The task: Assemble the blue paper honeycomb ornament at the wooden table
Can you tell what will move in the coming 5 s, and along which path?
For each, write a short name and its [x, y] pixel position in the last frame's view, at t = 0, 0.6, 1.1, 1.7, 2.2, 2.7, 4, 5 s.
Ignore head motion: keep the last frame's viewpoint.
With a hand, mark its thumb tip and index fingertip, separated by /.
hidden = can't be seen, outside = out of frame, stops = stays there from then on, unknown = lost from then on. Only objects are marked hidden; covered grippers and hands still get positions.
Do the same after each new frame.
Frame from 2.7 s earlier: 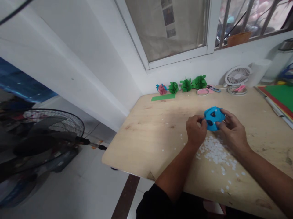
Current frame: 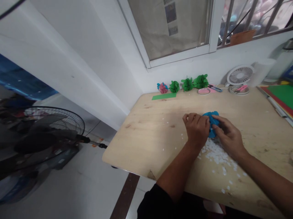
blue paper honeycomb ornament: [212, 123] [212, 123] [218, 117] stops
left hand: [207, 117]/[207, 120] [204, 120]/[206, 121] [216, 126]/[215, 131] [218, 126]/[217, 125] [216, 126]/[216, 126] [216, 126]/[216, 128] [216, 125]/[214, 124] [203, 120]/[207, 118]
right hand: [211, 125]/[210, 118] [213, 122]/[212, 116] [220, 117]/[222, 111] [219, 118]/[220, 112] [218, 118]/[218, 113] [220, 118]/[220, 112] [218, 119]/[223, 111] [218, 119]/[222, 111]

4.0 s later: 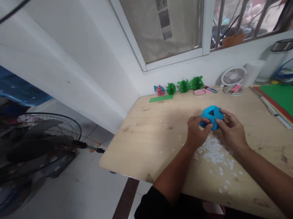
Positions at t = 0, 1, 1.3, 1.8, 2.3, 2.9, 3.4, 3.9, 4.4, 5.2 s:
blue paper honeycomb ornament: [212, 117] [212, 118] [211, 119] [210, 120] [207, 122] [209, 125] [208, 127] stops
left hand: [212, 125]/[210, 124] [199, 121]/[203, 118] [197, 121]/[200, 119] [201, 120]/[198, 119] [205, 118]/[198, 115] [204, 122]/[204, 116] [205, 125]/[204, 115] [205, 125]/[205, 117] [204, 121]/[204, 117] [205, 120]/[208, 118]
right hand: [213, 119]/[218, 111] [213, 120]/[217, 112] [213, 120]/[217, 111] [212, 121]/[215, 111] [210, 123]/[212, 111] [209, 123]/[211, 110] [207, 123]/[208, 111] [207, 122]/[207, 114] stops

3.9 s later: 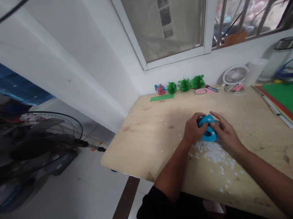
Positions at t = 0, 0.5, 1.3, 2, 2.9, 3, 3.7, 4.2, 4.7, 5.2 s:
blue paper honeycomb ornament: [208, 128] [209, 128] [210, 128] [211, 127] [211, 127] [211, 127] [212, 124] [215, 119] stops
left hand: [206, 125]/[206, 116] [205, 120]/[205, 117] [206, 119]/[209, 117] [208, 120]/[208, 122] [206, 120]/[207, 125] [206, 120]/[206, 125] [209, 126]/[211, 127] [217, 127]/[217, 127] stops
right hand: [209, 122]/[208, 113] [209, 121]/[209, 114] [209, 122]/[208, 113] [210, 122]/[208, 114] [209, 125]/[204, 117] [208, 125]/[204, 118] [214, 119]/[212, 113] [217, 116]/[217, 110] stops

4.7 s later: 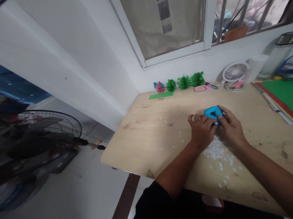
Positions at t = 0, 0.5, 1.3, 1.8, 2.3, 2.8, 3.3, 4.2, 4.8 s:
left hand: [216, 125]/[216, 122] [215, 125]/[216, 124] [214, 124]/[216, 125] [215, 124]/[215, 125] [215, 124]/[214, 125] [217, 127]/[214, 129] [217, 128]/[214, 123] [208, 120]/[209, 120] [203, 118]/[204, 115]

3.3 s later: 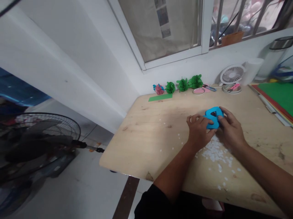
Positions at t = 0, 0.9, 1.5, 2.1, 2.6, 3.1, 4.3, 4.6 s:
blue paper honeycomb ornament: [214, 117] [211, 116] [211, 116] [211, 117] [211, 117] [209, 118] [210, 121] [208, 124]
left hand: [216, 130]/[213, 125] [207, 121]/[208, 122] [202, 120]/[203, 117] [203, 121]/[204, 117] [198, 120]/[200, 116] [193, 118]/[196, 116] [207, 122]/[209, 116] [205, 118]/[206, 117]
right hand: [216, 115]/[218, 109] [212, 117]/[217, 108] [211, 117]/[216, 108] [211, 118]/[216, 108] [212, 120]/[217, 109] [211, 120]/[216, 109] [209, 119]/[210, 111] [208, 121]/[207, 114]

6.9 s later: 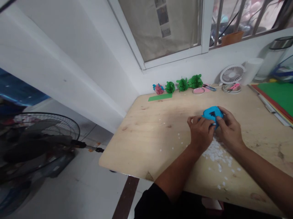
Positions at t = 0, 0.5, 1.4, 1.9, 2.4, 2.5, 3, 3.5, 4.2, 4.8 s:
left hand: [214, 125]/[214, 125] [213, 124]/[214, 127] [213, 124]/[214, 127] [218, 131]/[215, 134] [216, 128]/[213, 123] [215, 127]/[212, 123] [209, 122]/[207, 121] [205, 120]/[205, 119] [205, 121]/[206, 120] [200, 116]/[200, 118]

